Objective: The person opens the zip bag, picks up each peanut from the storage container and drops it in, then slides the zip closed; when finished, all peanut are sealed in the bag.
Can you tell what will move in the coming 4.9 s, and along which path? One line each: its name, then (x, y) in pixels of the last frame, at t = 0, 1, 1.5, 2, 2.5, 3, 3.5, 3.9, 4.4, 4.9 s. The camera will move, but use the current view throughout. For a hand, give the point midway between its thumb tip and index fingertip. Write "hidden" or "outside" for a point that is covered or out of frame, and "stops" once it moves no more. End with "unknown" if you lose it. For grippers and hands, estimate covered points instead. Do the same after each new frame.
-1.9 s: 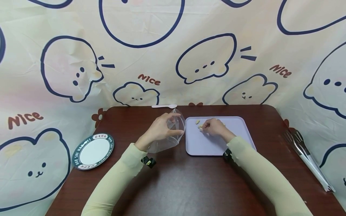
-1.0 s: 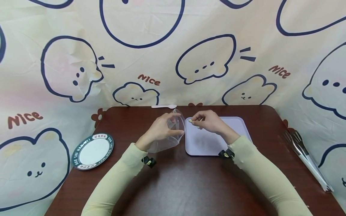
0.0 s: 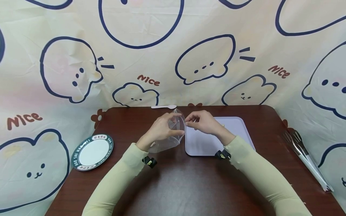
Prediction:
peanut: hidden (204, 126) (204, 126) (204, 126) (204, 127) (203, 122) (195, 120) (188, 120) (182, 124) hidden
right hand: (183, 123) (201, 122) (202, 125) (203, 127) (203, 128) (201, 124) (194, 122) (186, 122) (181, 124) (186, 119)

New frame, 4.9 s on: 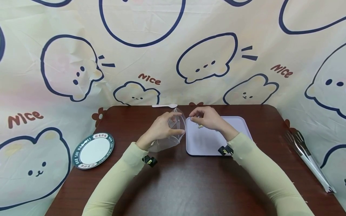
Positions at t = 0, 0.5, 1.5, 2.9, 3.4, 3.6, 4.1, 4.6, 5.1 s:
peanut: hidden (205, 124) (205, 124) (197, 119) (187, 119) (183, 121) hidden hidden hidden
right hand: (187, 118) (197, 117) (203, 123) (194, 119) (185, 120) (181, 122) (182, 121) (190, 117) (197, 122)

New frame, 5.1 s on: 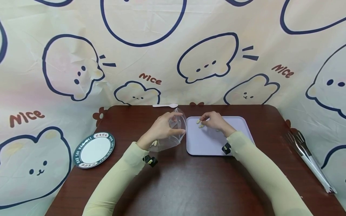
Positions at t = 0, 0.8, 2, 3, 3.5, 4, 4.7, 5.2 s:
peanut: (201, 126) (200, 126) (193, 119) (183, 127) hidden hidden hidden hidden
right hand: (198, 122) (198, 126) (191, 120) (180, 124) (185, 119) (194, 116) (196, 120) (195, 122)

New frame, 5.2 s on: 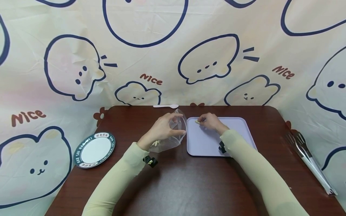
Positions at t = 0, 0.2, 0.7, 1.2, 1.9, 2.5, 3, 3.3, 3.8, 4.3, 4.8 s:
peanut: (198, 122) (198, 122) (197, 122) (197, 123) (192, 120) (186, 120) hidden hidden hidden hidden hidden
right hand: (196, 123) (196, 122) (195, 123) (195, 123) (190, 121) (184, 121) (181, 124) (184, 123) (196, 122) (209, 122) (214, 125)

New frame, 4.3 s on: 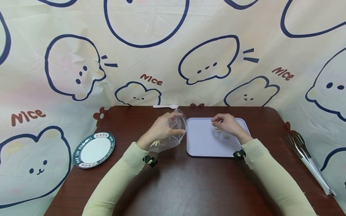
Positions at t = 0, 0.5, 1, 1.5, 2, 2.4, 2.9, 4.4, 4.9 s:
peanut: (217, 128) (217, 128) (217, 128) (216, 128) (209, 123) (201, 122) (190, 122) hidden hidden
right hand: (209, 123) (214, 126) (214, 128) (214, 127) (207, 124) (199, 122) (188, 123) (202, 123) (212, 125)

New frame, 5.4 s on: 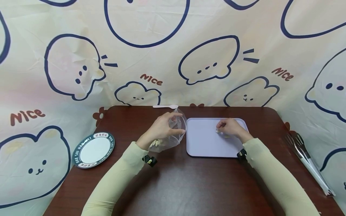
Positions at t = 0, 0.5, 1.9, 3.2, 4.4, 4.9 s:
peanut: (218, 131) (217, 132) (195, 121) hidden hidden hidden
right hand: (214, 129) (215, 132) (191, 122) (190, 123) (221, 132) (224, 136)

